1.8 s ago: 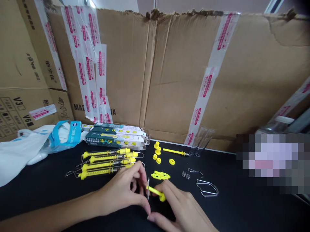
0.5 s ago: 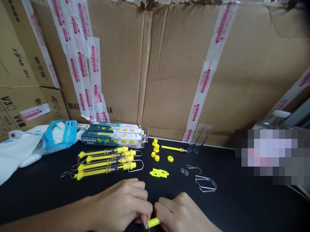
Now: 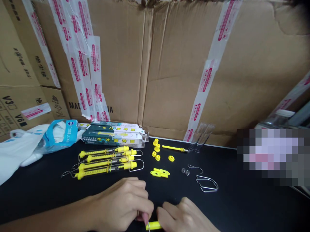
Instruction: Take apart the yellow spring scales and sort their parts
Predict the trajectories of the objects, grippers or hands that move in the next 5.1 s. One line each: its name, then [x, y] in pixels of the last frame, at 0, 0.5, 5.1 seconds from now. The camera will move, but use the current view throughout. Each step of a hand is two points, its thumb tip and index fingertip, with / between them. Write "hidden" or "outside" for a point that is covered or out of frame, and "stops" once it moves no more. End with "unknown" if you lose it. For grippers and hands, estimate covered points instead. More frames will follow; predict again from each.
yellow plunger rod with spring: [155, 226] [162, 208] [204, 159]
small metal hook: [149, 226] [152, 204] [194, 165]
left hand: [142, 208]/[140, 226] [147, 190]/[142, 209] unknown
right hand: [156, 220]/[166, 228] [153, 219]/[166, 219] [203, 161]/[190, 151]

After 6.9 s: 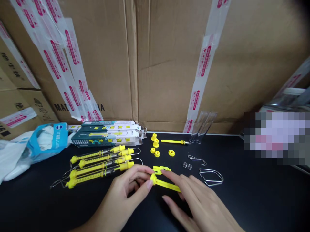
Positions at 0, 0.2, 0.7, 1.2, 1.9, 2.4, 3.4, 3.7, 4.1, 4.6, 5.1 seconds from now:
yellow plunger rod with spring: [170, 186] [179, 194] [176, 196] [178, 159] [156, 178] [153, 193] [174, 160] [185, 142] [194, 141] [185, 146] [181, 144]
yellow round end cap: [154, 179] [154, 182] [162, 185] [171, 163] stops
left hand: [153, 180]/[153, 175] [154, 182]/[156, 177] [157, 188]/[161, 180] [153, 182]/[157, 183] [144, 172]/[146, 179] [158, 191]/[158, 196] [151, 178]/[156, 176] [151, 180]/[158, 183] [150, 183]/[155, 190] [150, 185]/[154, 192] [150, 190]/[155, 194]
right hand: [173, 197]/[165, 175] [170, 197]/[166, 179] [172, 190]/[164, 179] [175, 166]/[173, 149] [172, 186]/[167, 176] [169, 195]/[165, 187] [192, 158]/[190, 154] [200, 141]/[199, 139] [204, 143]/[213, 131] [184, 149]/[179, 141] [200, 148]/[192, 147]

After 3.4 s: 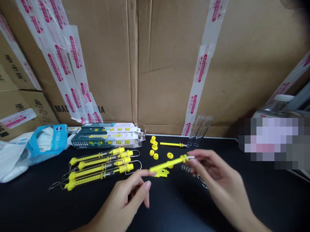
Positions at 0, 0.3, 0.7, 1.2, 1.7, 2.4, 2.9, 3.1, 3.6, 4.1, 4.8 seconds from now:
yellow plunger rod with spring: [172, 162] [183, 145] [192, 143] [183, 149] [180, 146] [173, 145] stops
yellow spring scale: [100, 176] [100, 176] [100, 176] [100, 176] [100, 176] [100, 176] [100, 176] [99, 176] [110, 180] [122, 192] [135, 194]
metal U-shaped wire handle: [136, 166] [136, 166] [136, 166] [136, 166] [136, 166] [136, 166] [136, 166] [136, 166] [142, 183] [158, 190] [173, 185]
left hand: [150, 180]/[155, 178] [150, 182]/[156, 184] [149, 185]/[154, 192] [149, 187]/[153, 193] [149, 192]/[153, 196] [146, 197]/[153, 200] [126, 186]/[140, 185] [127, 174]/[124, 165] [132, 186]/[133, 176] [149, 194]/[150, 188] [140, 196]/[133, 178]
right hand: [190, 160]/[188, 156] [197, 144]/[197, 142] [202, 146]/[210, 134] [182, 151]/[177, 144] [197, 151]/[190, 150] [186, 154]/[180, 147] [192, 155]/[184, 152] [183, 166]/[175, 165] [176, 176]/[170, 171] [159, 196]/[162, 197] [175, 182]/[173, 190]

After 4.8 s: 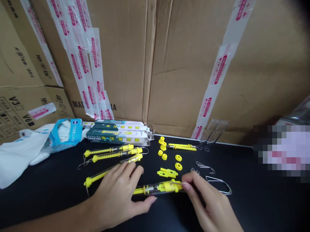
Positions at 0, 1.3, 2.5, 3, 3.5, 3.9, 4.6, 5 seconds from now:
yellow spring scale: [144, 190] [145, 207] [142, 223] [142, 210] [141, 190] [140, 192] [144, 197] [143, 194]
yellow spring scale: [112, 169] [126, 165] [123, 160] stops
metal U-shaped wire handle: [183, 186] hidden hidden hidden [177, 195] [177, 193] [185, 206] [184, 201]
left hand: [148, 192]/[142, 175] [129, 167]/[121, 165] [125, 161]/[117, 164] [135, 179]/[138, 168] [137, 194]/[145, 184] [139, 198]/[146, 186] [143, 205]/[146, 189] [139, 195]/[143, 183]
right hand: [185, 183]/[183, 191] [172, 199]/[161, 186] [171, 208]/[160, 197] [173, 204]/[162, 192] [170, 198]/[170, 179] [171, 195]/[178, 198] [173, 203]/[199, 226] [177, 197]/[192, 220]

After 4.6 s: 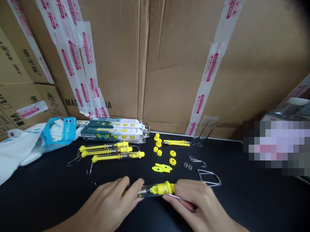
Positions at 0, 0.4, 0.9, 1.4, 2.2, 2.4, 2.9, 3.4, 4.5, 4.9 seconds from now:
yellow spring scale: [139, 191] [138, 189] [142, 194] [136, 178] [135, 188] [135, 187] [135, 187] [137, 194] [137, 191] [135, 198]
metal U-shaped wire handle: [177, 197] [177, 193] [182, 202] [172, 185] [168, 185] [169, 187] [172, 191] [175, 195] [174, 183] [177, 185]
left hand: [137, 199]/[141, 183] [134, 190]/[138, 179] [136, 196]/[141, 186] [133, 180]/[137, 171] [124, 187]/[139, 185] [126, 187]/[140, 183] [129, 184]/[141, 183] [126, 191]/[143, 190] [166, 196]/[164, 187] [180, 184]/[171, 189]
right hand: [167, 195]/[191, 214] [171, 190]/[184, 209] [172, 194]/[199, 223] [175, 188]/[173, 182] [166, 194]/[160, 174] [165, 190]/[165, 184] [166, 191]/[172, 197] [165, 196]/[178, 205] [176, 198]/[178, 213] [172, 197]/[173, 209]

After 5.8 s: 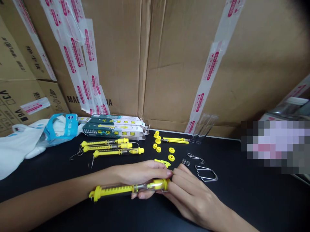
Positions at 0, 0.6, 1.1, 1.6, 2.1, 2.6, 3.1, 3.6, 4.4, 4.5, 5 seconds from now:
yellow spring scale: [130, 189] [130, 188] [129, 186] [130, 184] [135, 185] [134, 184] [135, 186] [138, 188] [143, 181] [143, 181] [140, 184]
metal U-shaped wire handle: [170, 178] [166, 192] [169, 183] [196, 157] [202, 168] [206, 168] stops
left hand: [179, 172]/[165, 183] [177, 175]/[167, 183] [174, 168]/[169, 183] [171, 169]/[166, 170] [170, 178]/[167, 174] [169, 181]/[167, 173] [173, 195]/[172, 174] [174, 199]/[166, 180] [172, 174]/[167, 182] [172, 172]/[167, 180] [175, 177]/[165, 183]
right hand: [166, 188]/[162, 191] [167, 186]/[170, 203] [161, 194]/[172, 196] [199, 159]/[193, 163] [200, 173]/[200, 170] [168, 187]/[159, 163] [170, 186]/[162, 168] [173, 187]/[170, 182] [173, 181]/[176, 184] [172, 183]/[173, 178] [173, 182]/[173, 178]

